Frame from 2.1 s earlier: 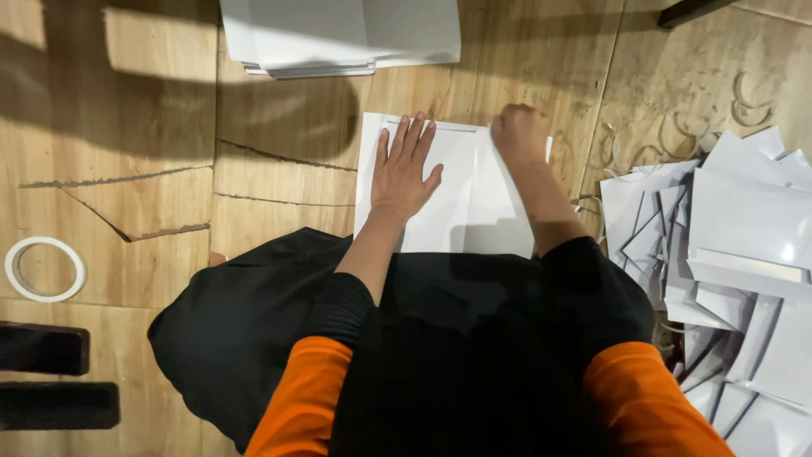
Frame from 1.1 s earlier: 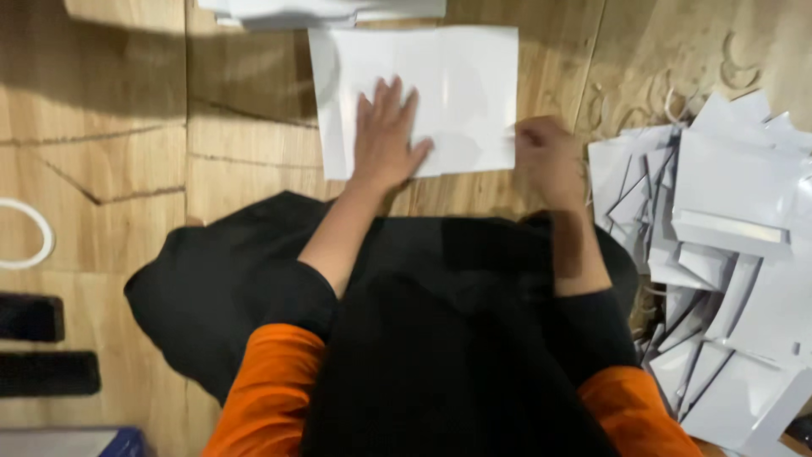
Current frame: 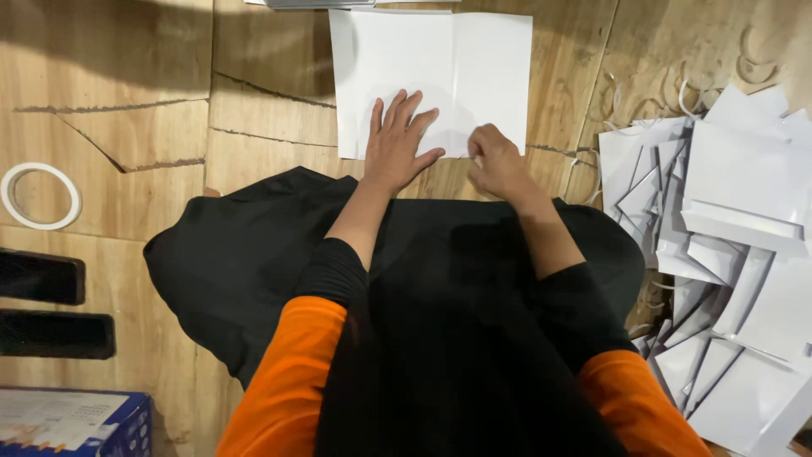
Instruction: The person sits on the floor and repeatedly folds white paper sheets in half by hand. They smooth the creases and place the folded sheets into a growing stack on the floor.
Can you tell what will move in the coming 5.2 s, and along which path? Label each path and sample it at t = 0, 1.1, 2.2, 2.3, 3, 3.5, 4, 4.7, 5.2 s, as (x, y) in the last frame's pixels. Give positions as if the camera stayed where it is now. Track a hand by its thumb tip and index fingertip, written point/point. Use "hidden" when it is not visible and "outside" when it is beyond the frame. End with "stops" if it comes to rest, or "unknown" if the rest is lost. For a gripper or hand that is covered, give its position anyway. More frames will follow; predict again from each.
white folded paper sheet: (431, 85) (550, 40) (463, 81) (459, 81) (461, 85) (466, 89) (467, 92) (434, 92) (433, 93)
left hand: (446, 152)/(437, 116) (426, 88)/(421, 77) (397, 135)/(387, 135) (396, 134)/(385, 135) (398, 137)/(384, 131) (401, 140)/(393, 67) (400, 139)/(391, 48) (478, 140)/(484, 99) (487, 146)/(497, 117)
right hand: (468, 165)/(472, 155) (605, 125)/(624, 119) (509, 138)/(527, 137) (506, 138)/(535, 128) (465, 147)/(495, 89) (388, 114)/(438, 90) (391, 60)/(442, 54) (487, 137)/(493, 130) (508, 79)/(530, 86)

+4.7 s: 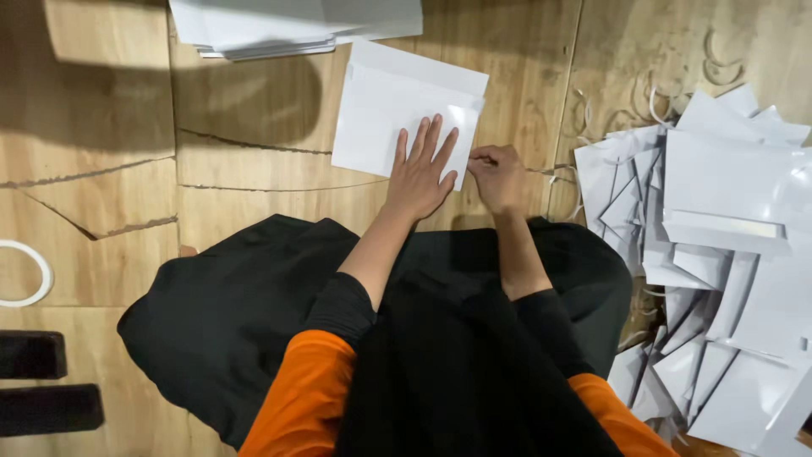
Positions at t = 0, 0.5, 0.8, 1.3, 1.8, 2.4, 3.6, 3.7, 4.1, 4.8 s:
white folded paper sheet: (409, 114) (407, 117) (409, 116) (407, 113) (403, 137) (763, 177) stops
white folded paper sheet: (298, 20) (298, 20) (298, 20) (298, 20) (298, 20) (298, 20) (379, 71) (424, 116) (439, 141) (441, 134)
left hand: (454, 170)/(456, 129) (464, 176)/(471, 144) (451, 163)/(452, 150) (448, 163)/(448, 153) (439, 169)/(435, 145) (207, 18)/outside (277, 116)/(278, 104) (319, 159)/(307, 138) (416, 219)/(412, 196) (378, 205)/(364, 127)
right hand: (464, 161)/(470, 153) (479, 103)/(502, 108) (465, 144)/(496, 132) (464, 169)/(496, 137) (449, 169)/(474, 162) (582, 157)/(578, 158) (405, 184)/(415, 152) (411, 183)/(408, 169) (421, 209)/(418, 199) (441, 175)/(458, 107)

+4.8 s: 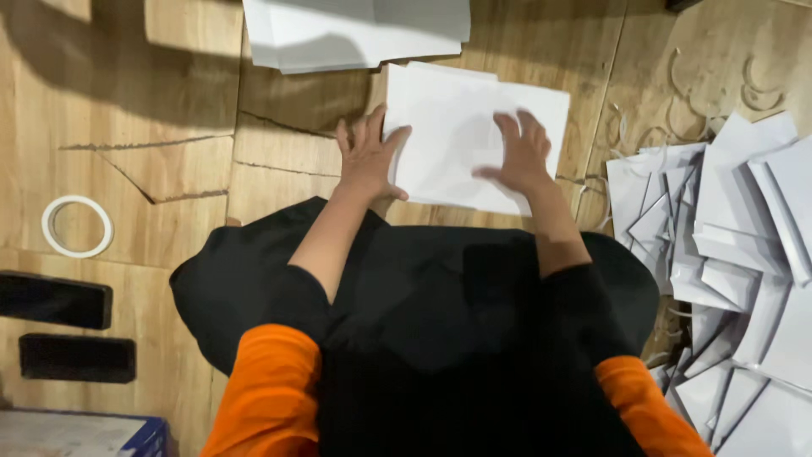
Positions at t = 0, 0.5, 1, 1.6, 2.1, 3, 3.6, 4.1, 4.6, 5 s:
white folded paper sheet: (476, 140) (459, 168) (459, 170) (453, 171) (453, 154) (445, 141) (447, 141) (448, 142) (525, 154) (557, 118)
left hand: (410, 201)/(405, 127) (452, 158)/(438, 107) (450, 157)/(436, 117) (450, 153)/(436, 112) (442, 138)/(428, 91) (458, 200)/(447, 160) unknown
right hand: (472, 178)/(495, 116) (456, 135)/(452, 118) (497, 120)/(499, 130) (522, 105)/(519, 108) (634, 110)/(625, 105) (469, 203)/(468, 202) (468, 206)/(472, 198) (545, 179)/(540, 180) (620, 187)/(621, 164) (618, 159)/(631, 175)

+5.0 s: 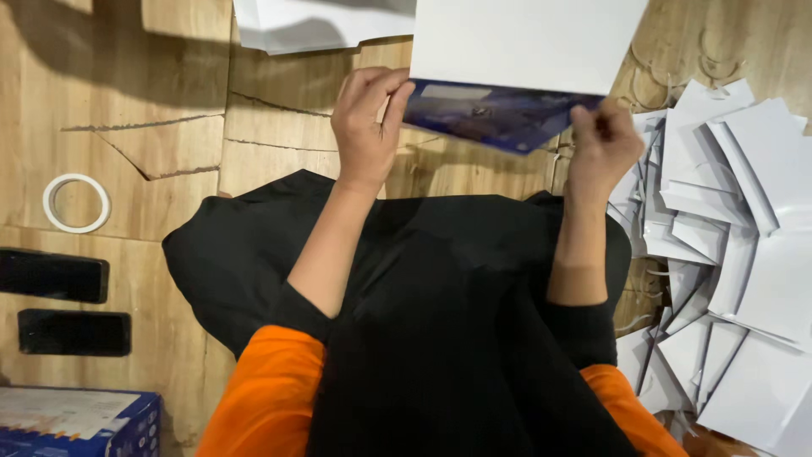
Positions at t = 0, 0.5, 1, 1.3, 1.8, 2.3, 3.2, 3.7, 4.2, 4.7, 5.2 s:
white folded paper sheet: (514, 63) (445, 123) (448, 91) (445, 87) (440, 90) (435, 87) (443, 89) (434, 90) (434, 89) (436, 81) (438, 90)
left hand: (407, 84)/(407, 73) (383, 140)/(389, 136) (396, 139)/(384, 139) (395, 137)/(382, 139) (398, 147)/(374, 133) (402, 152)/(391, 104) (404, 157)/(384, 83) (472, 155)/(471, 122) (475, 164)/(482, 139) (475, 162)/(481, 138) (465, 158)/(472, 128)
right hand: (577, 108)/(589, 120) (506, 142)/(506, 138) (493, 151)/(510, 152) (490, 150)/(517, 142) (493, 154)/(539, 125) (393, 142)/(432, 109) (436, 84)/(466, 77) (483, 147)/(487, 137) (499, 104)/(514, 103) (484, 106)/(516, 105) (478, 174)/(504, 140)

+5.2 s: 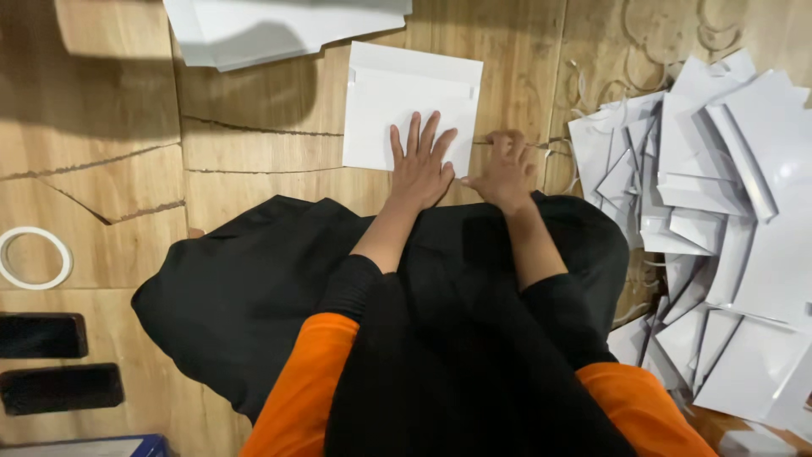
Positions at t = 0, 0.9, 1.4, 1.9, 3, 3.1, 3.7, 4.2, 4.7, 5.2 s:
white folded paper sheet: (412, 109) (757, 149) outside stops
white folded paper sheet: (289, 25) (289, 25) outside hidden (435, 108) (434, 106) (431, 130) (428, 122) (424, 125) (407, 104)
left hand: (449, 166)/(454, 131) (281, 68)/(281, 48) (258, 51)/(244, 49) unknown
right hand: (464, 181)/(489, 142) (611, 145)/(610, 147) (467, 142)/(466, 137) (464, 156)/(466, 147) (449, 151)/(464, 95) (429, 107)/(441, 49) (457, 87)/(451, 75) (467, 67)/(470, 75) (491, 45)/(485, 40) (654, 59)/(652, 55)

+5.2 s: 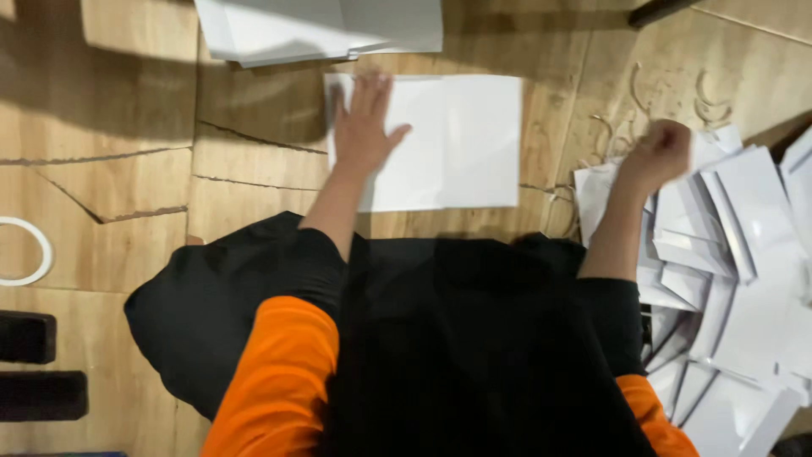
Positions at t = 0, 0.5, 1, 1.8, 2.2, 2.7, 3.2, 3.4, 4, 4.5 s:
left hand: (411, 126)/(390, 74) (435, 205)/(421, 165) (431, 201)/(420, 168) (431, 202)/(421, 173) (432, 202)/(421, 174) (432, 201)/(422, 174) (433, 208)/(425, 185) stops
right hand: (654, 126)/(652, 123) (450, 205)/(449, 197) (445, 203)/(446, 201) (441, 206)/(445, 203) (441, 208)/(446, 198) (441, 207)/(445, 202) (443, 205)/(443, 200) (440, 201)/(445, 201) (445, 205)/(448, 201) (447, 209)/(448, 208)

